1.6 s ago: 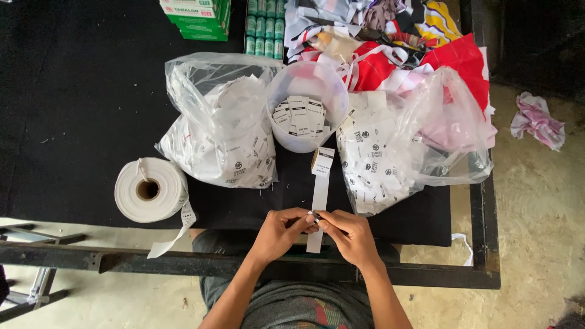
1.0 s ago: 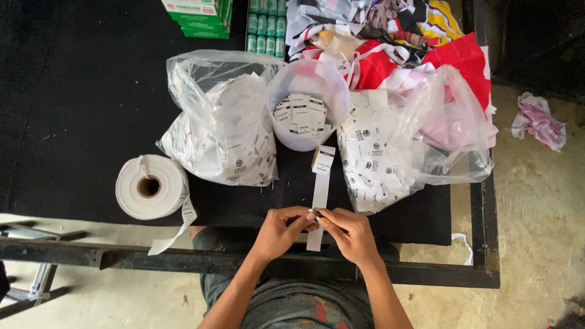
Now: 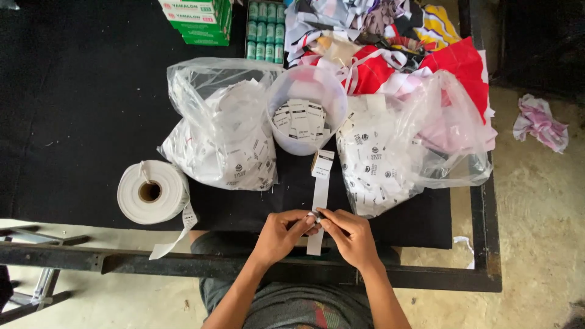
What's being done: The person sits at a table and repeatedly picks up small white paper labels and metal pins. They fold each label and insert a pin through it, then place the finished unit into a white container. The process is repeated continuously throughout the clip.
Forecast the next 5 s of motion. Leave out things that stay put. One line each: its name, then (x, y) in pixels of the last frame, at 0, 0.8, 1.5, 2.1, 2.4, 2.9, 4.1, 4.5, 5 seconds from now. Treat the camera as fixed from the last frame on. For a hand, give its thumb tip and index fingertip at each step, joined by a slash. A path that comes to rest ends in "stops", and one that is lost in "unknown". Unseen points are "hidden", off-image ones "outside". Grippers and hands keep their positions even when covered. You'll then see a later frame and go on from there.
left hand: (314, 218)/(323, 217) (311, 213)/(312, 207) (316, 216)/(315, 210) (313, 215)/(314, 215) stops

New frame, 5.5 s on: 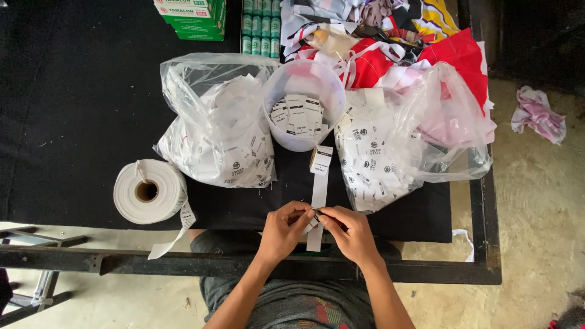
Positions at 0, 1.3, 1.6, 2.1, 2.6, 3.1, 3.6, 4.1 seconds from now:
thread snips with red and green handles: (326, 217) (336, 199) (337, 198) (339, 209) stops
small stack of cut white labels: (311, 222) (309, 215) (308, 217) (304, 215) (321, 204) (297, 91) hidden hidden
left hand: (311, 212)/(314, 214) (304, 207)/(307, 205) (306, 209)/(310, 208) (283, 204)/(288, 203) (297, 221)/(299, 214) (307, 225)/(307, 217) stops
right hand: (321, 215)/(317, 212) (336, 208)/(334, 191) (334, 212)/(333, 202) (317, 226)/(313, 223) (330, 211)/(325, 204) (316, 92)/(295, 91) (318, 112)/(318, 125) (318, 111)/(312, 113)

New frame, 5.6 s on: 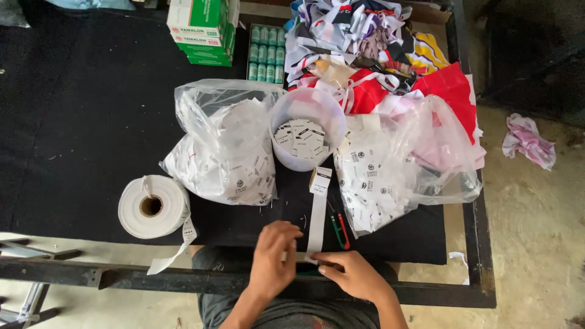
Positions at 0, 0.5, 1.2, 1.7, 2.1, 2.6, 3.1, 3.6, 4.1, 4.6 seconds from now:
left hand: (292, 241)/(300, 235) (311, 256)/(317, 249) (315, 252)/(314, 239) (312, 252)/(307, 236) (309, 249)/(309, 236) (307, 247)/(309, 238) (315, 256)/(311, 248) (315, 255)/(311, 248) (308, 242)/(307, 234) (304, 241)/(309, 231)
right hand: (319, 268)/(308, 258) (320, 260)/(316, 258) (318, 233)/(317, 226) (321, 225)/(320, 220) (329, 227)/(326, 221) (334, 225)/(331, 219) (331, 228)/(329, 223) (328, 221)/(324, 214) (315, 244)/(312, 236) (327, 232)/(322, 225)

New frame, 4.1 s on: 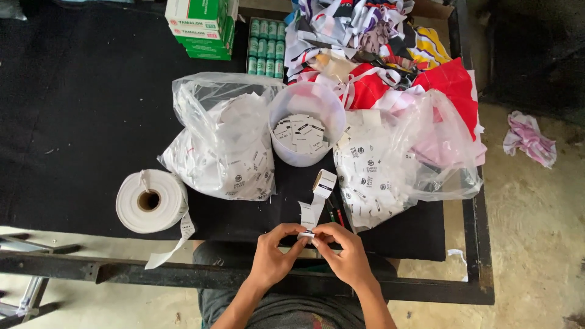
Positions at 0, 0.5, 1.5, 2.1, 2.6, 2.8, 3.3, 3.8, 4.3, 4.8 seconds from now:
right hand: (314, 240)/(311, 232) (326, 229)/(321, 222) (326, 230)/(321, 224) (323, 235)/(318, 226) (317, 239)/(313, 230) stops

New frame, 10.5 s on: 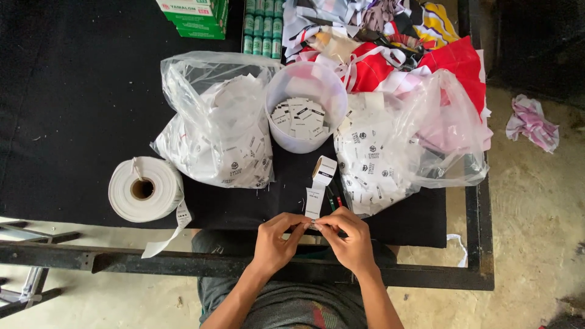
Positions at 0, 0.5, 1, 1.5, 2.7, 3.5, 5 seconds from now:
thread snips with red and green handles: (335, 199) (335, 199) (347, 200) (327, 220) stops
right hand: (318, 225)/(316, 223) (331, 215)/(330, 208) (348, 209)/(350, 191) (331, 223)/(322, 209) (321, 229)/(315, 218) (319, 227)/(314, 221) (318, 226)/(312, 227)

